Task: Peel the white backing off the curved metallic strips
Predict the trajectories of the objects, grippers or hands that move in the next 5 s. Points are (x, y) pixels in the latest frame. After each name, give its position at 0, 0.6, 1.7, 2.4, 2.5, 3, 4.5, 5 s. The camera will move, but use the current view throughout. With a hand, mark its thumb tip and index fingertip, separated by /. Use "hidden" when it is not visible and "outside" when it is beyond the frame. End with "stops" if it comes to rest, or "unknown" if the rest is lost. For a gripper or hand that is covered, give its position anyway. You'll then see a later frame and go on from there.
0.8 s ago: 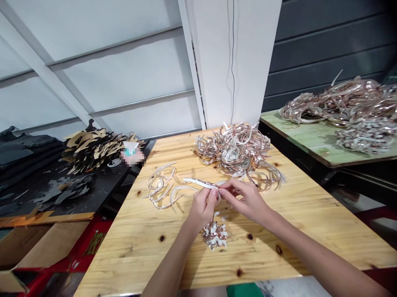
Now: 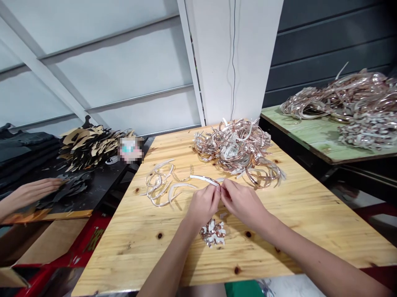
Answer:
curved metallic strip with white backing: (208, 180) (209, 179) (199, 179) (202, 181) (205, 181) (213, 175) stops
left hand: (219, 189)/(221, 197) (219, 188)/(218, 200) (194, 173)/(194, 184) (195, 174)/(195, 183) (199, 175)/(200, 184) (218, 184)/(216, 195) stops
right hand: (223, 190)/(224, 194) (224, 190)/(224, 194) (212, 227)/(210, 230) (214, 193)/(220, 198) (214, 192)/(215, 195) (216, 189)/(218, 193) stops

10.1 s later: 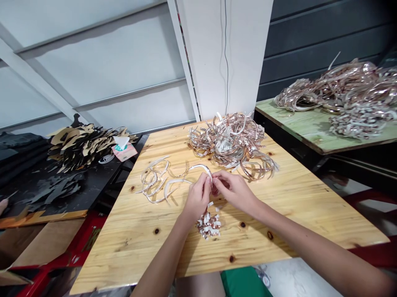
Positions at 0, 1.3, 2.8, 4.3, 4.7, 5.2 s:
right hand: (214, 181)/(210, 183) (215, 180)/(213, 185) (213, 180)/(214, 186) (214, 179)/(214, 175) (217, 180)/(216, 183) (218, 181)/(219, 184)

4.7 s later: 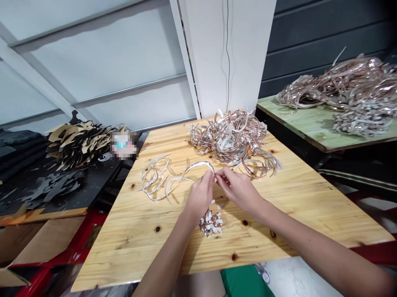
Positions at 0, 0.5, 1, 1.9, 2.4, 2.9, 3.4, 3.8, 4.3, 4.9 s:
curved metallic strip with white backing: (208, 165) (209, 165) (200, 168) (196, 169) (199, 170) (204, 169) (213, 165) stops
left hand: (213, 178)/(214, 185) (217, 178)/(216, 187) (199, 169)/(202, 178) (189, 167)/(194, 175) (193, 169)/(198, 177) (204, 174)/(207, 184) (215, 178)/(215, 181) stops
right hand: (219, 178)/(217, 181) (220, 178)/(221, 181) (212, 183)/(214, 188) (210, 209)/(212, 207) (212, 190)/(209, 184) (212, 183)/(212, 184) (215, 180)/(216, 184) (214, 179)/(214, 184) (214, 179)/(214, 185) (215, 179)/(216, 187)

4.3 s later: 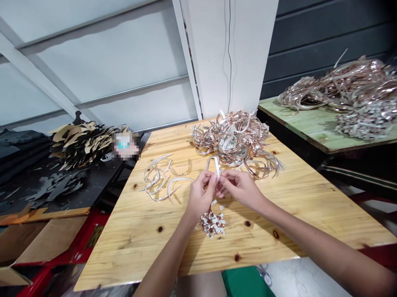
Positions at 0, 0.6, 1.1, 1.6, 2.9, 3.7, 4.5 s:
curved metallic strip with white backing: (217, 166) (217, 165) (216, 164) (216, 166) (214, 173) (206, 169) (208, 169)
left hand: (217, 177)/(217, 182) (218, 177)/(218, 182) (216, 177)/(217, 181) (221, 179)/(221, 183) (215, 175)/(215, 185) (209, 176)/(213, 180) (216, 178)/(219, 182)

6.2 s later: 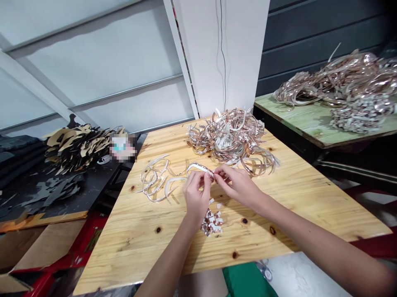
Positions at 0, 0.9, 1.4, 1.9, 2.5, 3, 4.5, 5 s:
curved metallic strip with white backing: (202, 167) (205, 168) (206, 168) (207, 164) (209, 164) (209, 162) (212, 159) (205, 162)
left hand: (209, 175)/(211, 178) (214, 178)/(216, 184) (212, 177)/(213, 186) (216, 178)/(215, 183) (214, 179)/(215, 188) (212, 179)/(214, 185) (215, 180)/(221, 183) (216, 178)/(216, 183)
right hand: (216, 177)/(214, 178) (217, 182)/(221, 185) (216, 186)/(220, 187) (216, 181)/(218, 183) (217, 182)/(219, 184) (215, 180)/(218, 184) (220, 179)/(223, 183) (217, 181)/(222, 187)

